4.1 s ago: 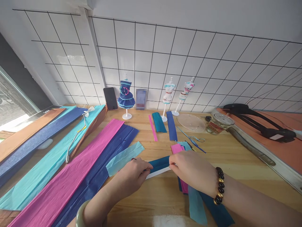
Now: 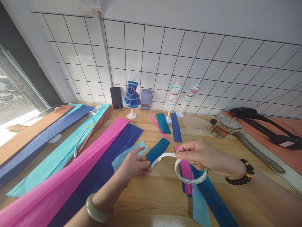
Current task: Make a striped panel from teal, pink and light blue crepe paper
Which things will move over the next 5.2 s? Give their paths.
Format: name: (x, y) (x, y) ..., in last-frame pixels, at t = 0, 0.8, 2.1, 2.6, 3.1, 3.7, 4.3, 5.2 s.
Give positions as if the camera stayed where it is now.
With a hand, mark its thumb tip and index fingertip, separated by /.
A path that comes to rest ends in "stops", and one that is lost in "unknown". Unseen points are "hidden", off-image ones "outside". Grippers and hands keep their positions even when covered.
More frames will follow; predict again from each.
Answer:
folded teal crepe paper strip: (157, 152) (158, 158) (156, 162) (158, 169) (151, 166) (150, 165) stops
roll of white double-sided tape: (191, 171) (193, 180) (194, 176) (193, 181) (192, 187) (181, 175) (183, 184) (178, 165)
left hand: (153, 161)/(144, 148) (148, 164)/(142, 151) (146, 171)/(146, 159) (152, 172)/(143, 178) (147, 172)/(137, 178) (139, 180)/(139, 182) (139, 186)/(144, 185) (137, 181)/(139, 187)
right hand: (174, 154)/(182, 162) (174, 168)/(178, 175) (183, 172)/(190, 186) (184, 203)/(196, 224) (186, 182)/(190, 196) (177, 172)/(179, 185) (175, 185)/(179, 197) (175, 164)/(178, 175)

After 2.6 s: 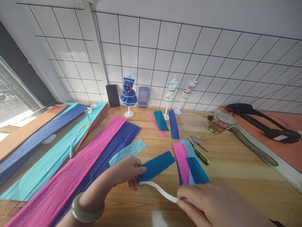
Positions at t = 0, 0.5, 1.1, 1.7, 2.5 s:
folded teal crepe paper strip: (156, 166) (149, 164) stops
roll of white double-sided tape: (190, 177) (189, 183) (178, 171) (180, 180) (176, 162)
left hand: (149, 169)/(140, 175) (144, 170)/(134, 176) (137, 178)/(137, 180) (136, 184)/(141, 183) (135, 179)/(136, 185)
right hand: (181, 199)/(193, 219) (183, 178)/(187, 192) (174, 169)/(176, 181) (172, 182)/(176, 194) (172, 161)/(175, 171)

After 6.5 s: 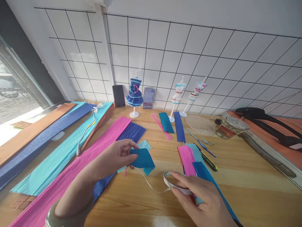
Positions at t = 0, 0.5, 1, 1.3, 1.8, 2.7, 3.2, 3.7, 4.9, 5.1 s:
folded teal crepe paper strip: (141, 158) (142, 162) (151, 174) (149, 173) (150, 176) (148, 177) (149, 176) (148, 175) (148, 172) (148, 172)
roll of white double-sided tape: (178, 183) (180, 174) (171, 180) (165, 191) (166, 178) (167, 180) stops
left hand: (141, 155)/(139, 152) (144, 154)/(143, 148) (159, 168)/(158, 162) (160, 170)/(160, 166) (160, 171)/(160, 171) (159, 171)/(158, 172) (159, 170)/(158, 171) (157, 168)/(156, 170) (154, 164)/(154, 165) (153, 164)/(153, 164)
right hand: (176, 188)/(171, 174) (181, 178)/(176, 163) (166, 190)/(163, 185) (153, 186)/(149, 189) (156, 185)/(153, 196) (158, 190)/(149, 194) (156, 191)/(148, 194) (157, 189)/(149, 193) (158, 194)/(148, 199) (158, 194)/(148, 201)

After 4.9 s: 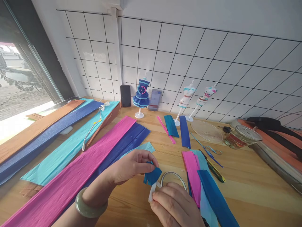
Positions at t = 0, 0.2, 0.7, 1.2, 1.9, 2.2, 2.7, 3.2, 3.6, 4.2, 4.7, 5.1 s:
folded teal crepe paper strip: (152, 175) (152, 175) (150, 174) (155, 172) (161, 163) (159, 157) (155, 152) (154, 155) (151, 160) (153, 157) (155, 157) (150, 154)
roll of white double-sided tape: (174, 185) (173, 186) (173, 186) (173, 188) (172, 186) (172, 183) (165, 178) (165, 179) (165, 179) (165, 179) (166, 179) (167, 182)
left hand: (158, 168)/(158, 168) (158, 167)/(157, 168) (155, 165)/(155, 165) (163, 183)/(161, 151) (159, 166)/(163, 170) (155, 161)/(159, 165) (149, 155)/(152, 160) (147, 154)/(150, 159) (145, 159)/(150, 161) (143, 155)/(144, 160) (144, 155)/(151, 158) (145, 156)/(151, 159)
right hand: (162, 199)/(151, 204) (161, 200)/(151, 206) (159, 202)/(151, 208) (176, 170)/(175, 170) (174, 163)/(174, 162) (171, 164)/(172, 165) (159, 171)/(161, 163) (155, 170)/(158, 170) (156, 170)/(157, 172) (156, 169)/(156, 173) (156, 168)/(157, 173) (158, 169)/(160, 174)

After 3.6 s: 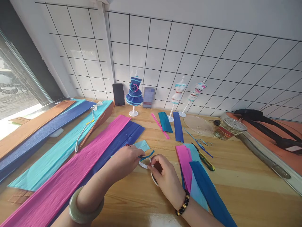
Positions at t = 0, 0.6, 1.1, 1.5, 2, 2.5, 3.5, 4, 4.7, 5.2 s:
folded teal crepe paper strip: (146, 156) (147, 153) (149, 153) (144, 150) (141, 151) (140, 149) (136, 148) (134, 164) (132, 155) (134, 153)
roll of white double-sided tape: (159, 173) (159, 173) (159, 173) (161, 176) (162, 177) (162, 178) (157, 186) (158, 186) (160, 189) (161, 177)
left hand: (139, 156)/(145, 157) (137, 152)/(139, 157) (138, 152)/(145, 154) (139, 152)/(145, 155) (138, 151)/(145, 155) (138, 151)/(141, 156) (138, 137)/(137, 141) (140, 143)/(143, 147) (131, 134)/(133, 138) (130, 133)/(132, 138)
right hand: (150, 165)/(152, 167) (151, 164)/(151, 168) (151, 164)/(152, 168) (152, 164)/(154, 168) (154, 164)/(153, 167) (154, 164)/(150, 165) (151, 173)/(144, 168) (152, 172)/(145, 159) (148, 181)/(148, 153) (148, 189)/(143, 162)

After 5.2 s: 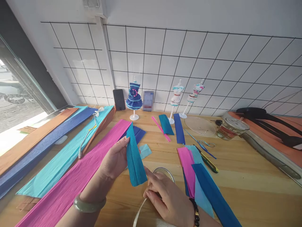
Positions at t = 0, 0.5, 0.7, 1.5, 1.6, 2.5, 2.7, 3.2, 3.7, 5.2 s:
folded teal crepe paper strip: (135, 158) (138, 160) (136, 159) (131, 153) (130, 153) (131, 154) (133, 156) (134, 155) (134, 149) (157, 172)
roll of white double-sided tape: (163, 180) (163, 180) (163, 180) (163, 174) (170, 163) (167, 143) (169, 143) stops
left hand: (131, 138)/(132, 143) (134, 140)/(134, 144) (133, 139)/(134, 143) (126, 137)/(130, 138) (125, 136)/(129, 138) (126, 138)/(129, 137) (129, 140)/(131, 139) (128, 142)/(132, 138) (131, 141)/(133, 139) (159, 158)/(159, 156)
right hand: (150, 193)/(144, 166) (152, 191)/(146, 163) (152, 191)/(146, 164) (165, 186)/(149, 165) (171, 176)/(157, 157) (162, 145)/(159, 134) (152, 189)/(145, 179) unknown

